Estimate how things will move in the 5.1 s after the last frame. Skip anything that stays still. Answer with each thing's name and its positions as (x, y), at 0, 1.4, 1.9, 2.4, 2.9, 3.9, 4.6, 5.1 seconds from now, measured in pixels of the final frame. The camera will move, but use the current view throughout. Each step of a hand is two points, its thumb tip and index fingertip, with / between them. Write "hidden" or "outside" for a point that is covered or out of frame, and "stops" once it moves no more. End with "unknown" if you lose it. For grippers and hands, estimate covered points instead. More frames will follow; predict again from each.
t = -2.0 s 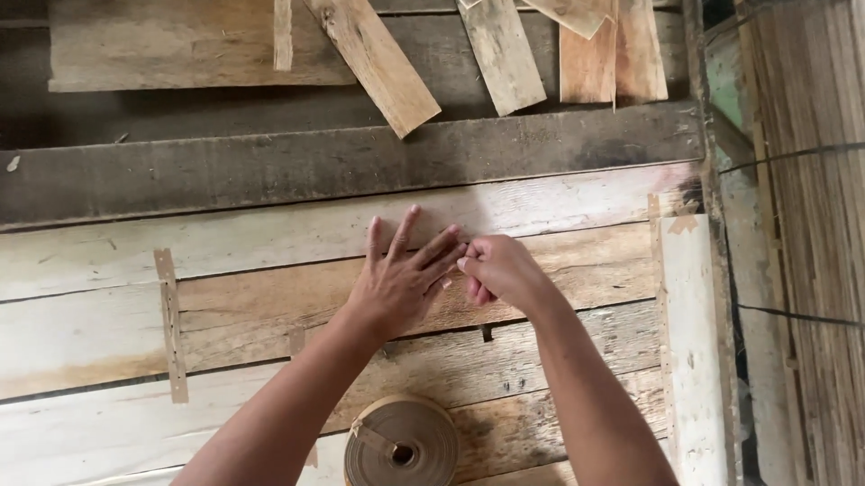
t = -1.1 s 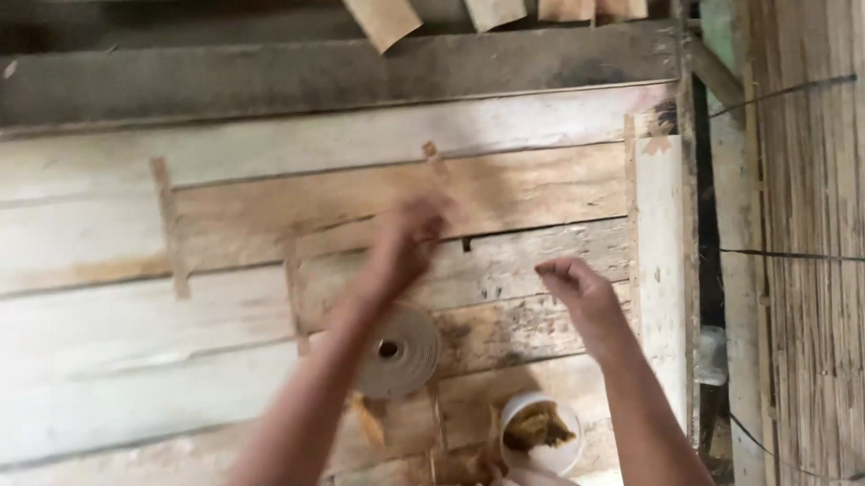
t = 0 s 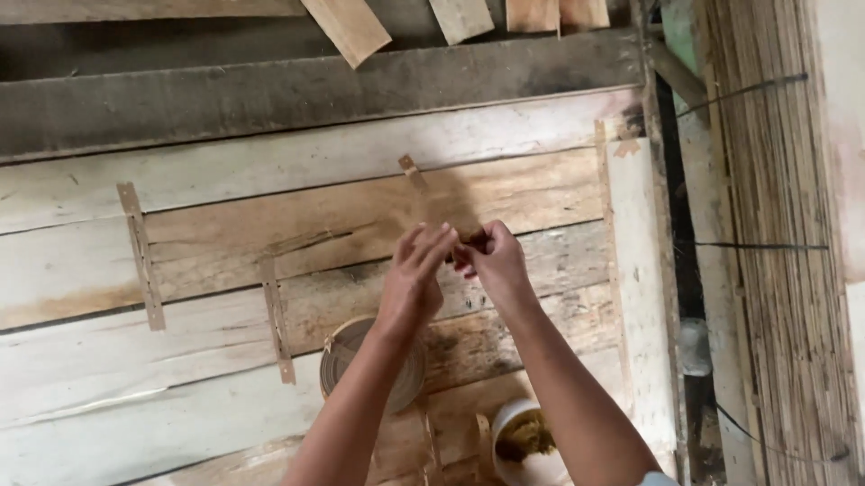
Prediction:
plastic cup with yellow sponge: (530, 443) (530, 443) (530, 443) (530, 443) (530, 443) (493, 478) outside outside
left hand: (422, 266)/(454, 237) (397, 250)/(384, 202) (400, 252)/(384, 203) (400, 249)/(382, 196) (398, 249)/(384, 200) outside/(439, 485) outside outside
right hand: (452, 241)/(470, 242) (409, 170)/(435, 128) (371, 94)/(380, 46) (378, 75)/(402, 27) (416, 188)/(428, 147) outside/(548, 474) outside/(511, 476) outside

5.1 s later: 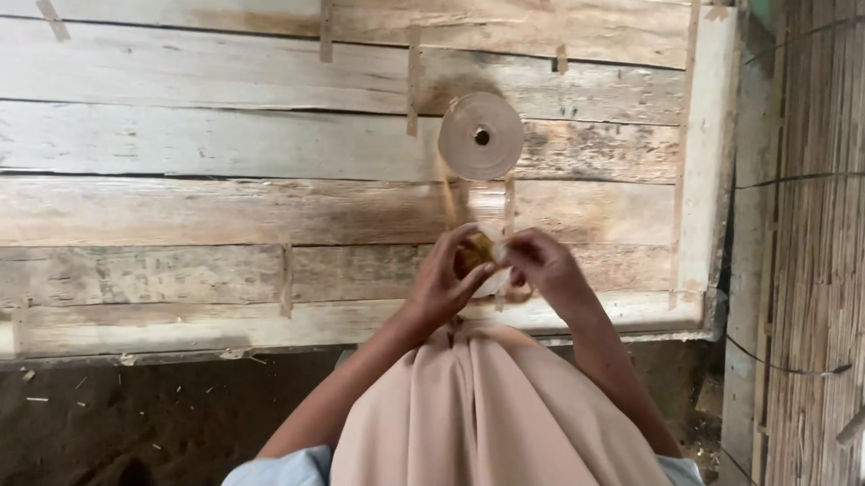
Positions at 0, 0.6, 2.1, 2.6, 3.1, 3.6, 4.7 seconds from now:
short piece of brown tape: hidden hidden hidden (464, 264) (480, 259) (499, 253) (235, 195)
strip of brown perforated tape: hidden hidden hidden hidden hidden (539, 307) (238, 255)
left hand: (495, 268)/(477, 226) (459, 260)/(458, 254) (460, 262)/(475, 256) (445, 263)/(441, 230) (469, 316)/(483, 258) (517, 301)/(515, 260) (178, 216)/(156, 188)
right hand: (509, 252)/(506, 244) (584, 236)/(581, 221) (498, 237)/(477, 221) (491, 283)/(492, 294) (491, 278)/(492, 288) (533, 288)/(534, 299) (228, 217)/(231, 218)

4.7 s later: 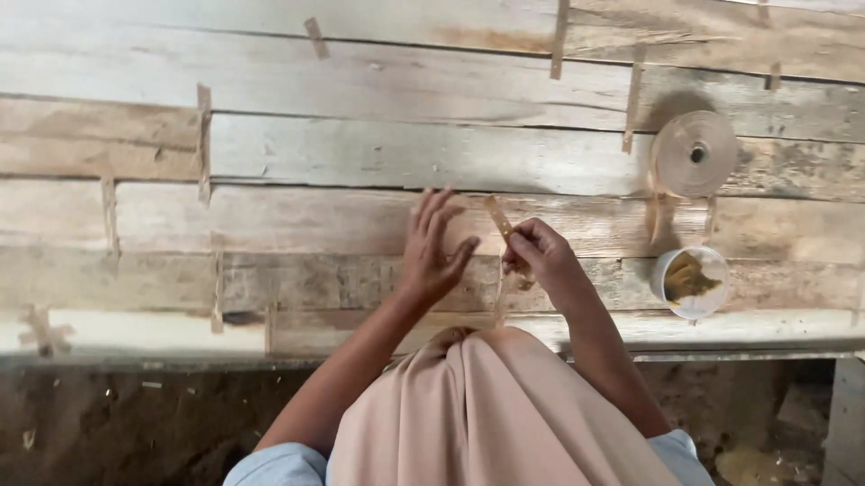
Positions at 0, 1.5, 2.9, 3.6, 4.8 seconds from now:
short piece of brown tape: (497, 215) (472, 205) hidden (468, 195) (468, 195)
short piece of brown tape: hidden hidden (470, 166) (464, 127) (714, 284)
strip of brown perforated tape: (520, 274) (480, 239) (478, 197) hidden (724, 314)
left hand: (480, 238)/(464, 212) (462, 219)/(483, 192) (471, 164)/(472, 163) (447, 144)/(465, 106) (708, 268)/(715, 264)
right hand: (513, 238)/(509, 239) (476, 209)/(477, 217) (472, 176)/(474, 156) (464, 132)/(467, 145) (762, 293)/(793, 263)

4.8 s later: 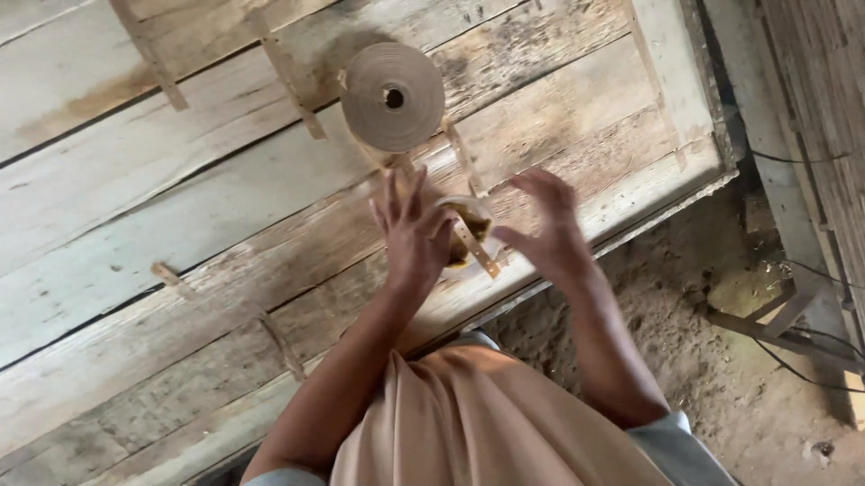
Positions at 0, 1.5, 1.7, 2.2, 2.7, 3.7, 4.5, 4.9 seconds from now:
short piece of brown tape: (465, 235) (145, 240) (106, 219) (105, 229) (123, 230) (120, 215) stops
strip of brown perforated tape: (487, 263) (186, 289) (133, 261) (111, 257) (132, 252) (173, 226) (191, 211) (207, 201)
left hand: (452, 220)/(452, 215) (76, 276)/outside (95, 250)/(30, 206) (101, 246)/(82, 207) (130, 252)/(121, 214) (195, 204)/(182, 165) (51, 185)/(3, 147) (125, 137)/(91, 95)
right hand: (491, 234)/(513, 181) (132, 255)/(146, 263) (93, 231)/(110, 243) (75, 234)/(87, 249) (101, 235)/(117, 244) (181, 240)/(178, 231) (202, 227)/(195, 210) (206, 221)/(214, 205)

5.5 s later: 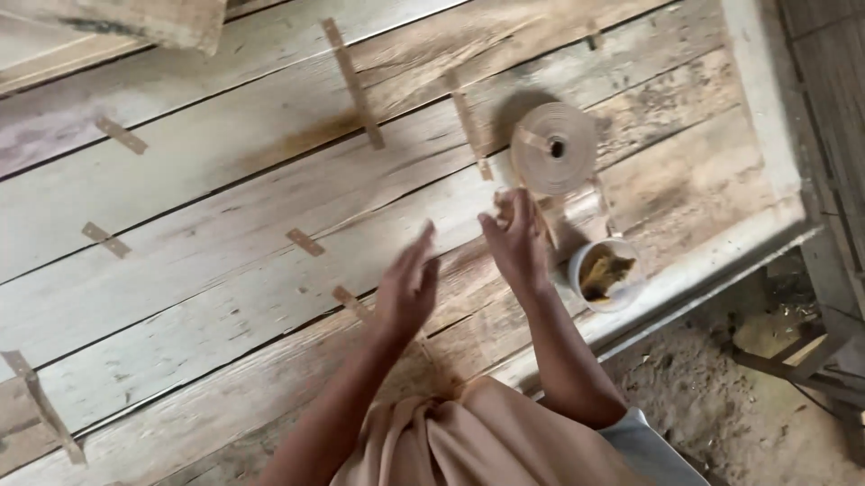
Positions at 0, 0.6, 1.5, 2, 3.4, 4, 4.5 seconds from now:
roll of brown paper tape: (554, 147) (545, 151) (415, 255) stops
plastic cup with yellow sponge: (605, 274) (605, 274) (611, 269) (556, 285) (337, 438) stops
strip of brown perforated tape: (503, 204) hidden hidden hidden outside (320, 437) (321, 436)
left hand: (436, 266)/(433, 233) (529, 266)/(521, 232) (532, 369)/(532, 354) (522, 355)/(513, 333) outside (303, 456)/(298, 450) (308, 425)/(302, 433)
right hand: (482, 216)/(500, 204) (526, 187)/(547, 158) (562, 284)/(585, 250) (563, 322)/(566, 305) outside (340, 430)/(336, 402) (313, 435)/(290, 381)

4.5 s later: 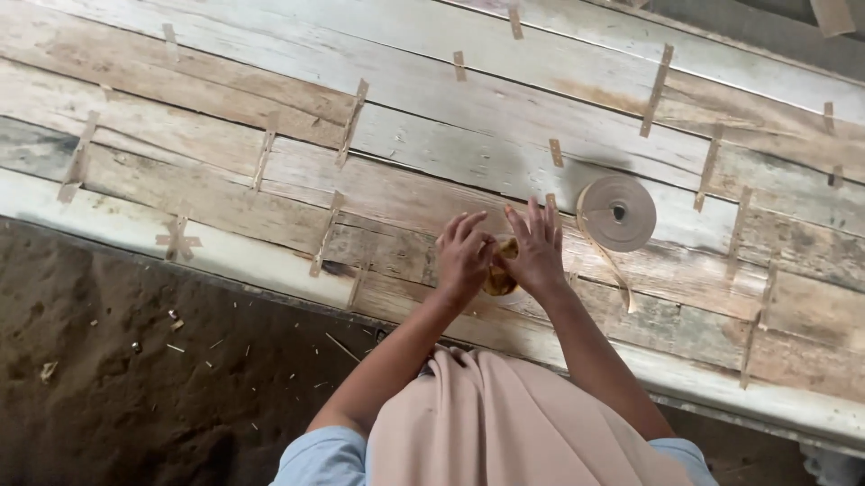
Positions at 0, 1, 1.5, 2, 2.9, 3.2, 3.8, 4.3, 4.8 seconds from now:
strip of brown perforated tape: (513, 248) (528, 240) (575, 258) (532, 303) (561, 288) (570, 283) (633, 184) (574, 92) (577, 165)
left hand: (495, 243)/(491, 243) (465, 261)/(438, 218) (432, 284)/(432, 256) (435, 287)/(434, 264) (429, 280)/(433, 264) (425, 275)/(429, 257) (467, 182)/(472, 153) (472, 173)/(481, 145) (486, 205)/(483, 175)
right hand: (490, 253)/(506, 208) (530, 251)/(529, 249) (553, 268)/(571, 266) (519, 312)/(531, 304) (528, 309)/(538, 302) (557, 292)/(567, 287) (614, 185)/(627, 182) (557, 96)/(574, 92) (570, 171)/(572, 173)

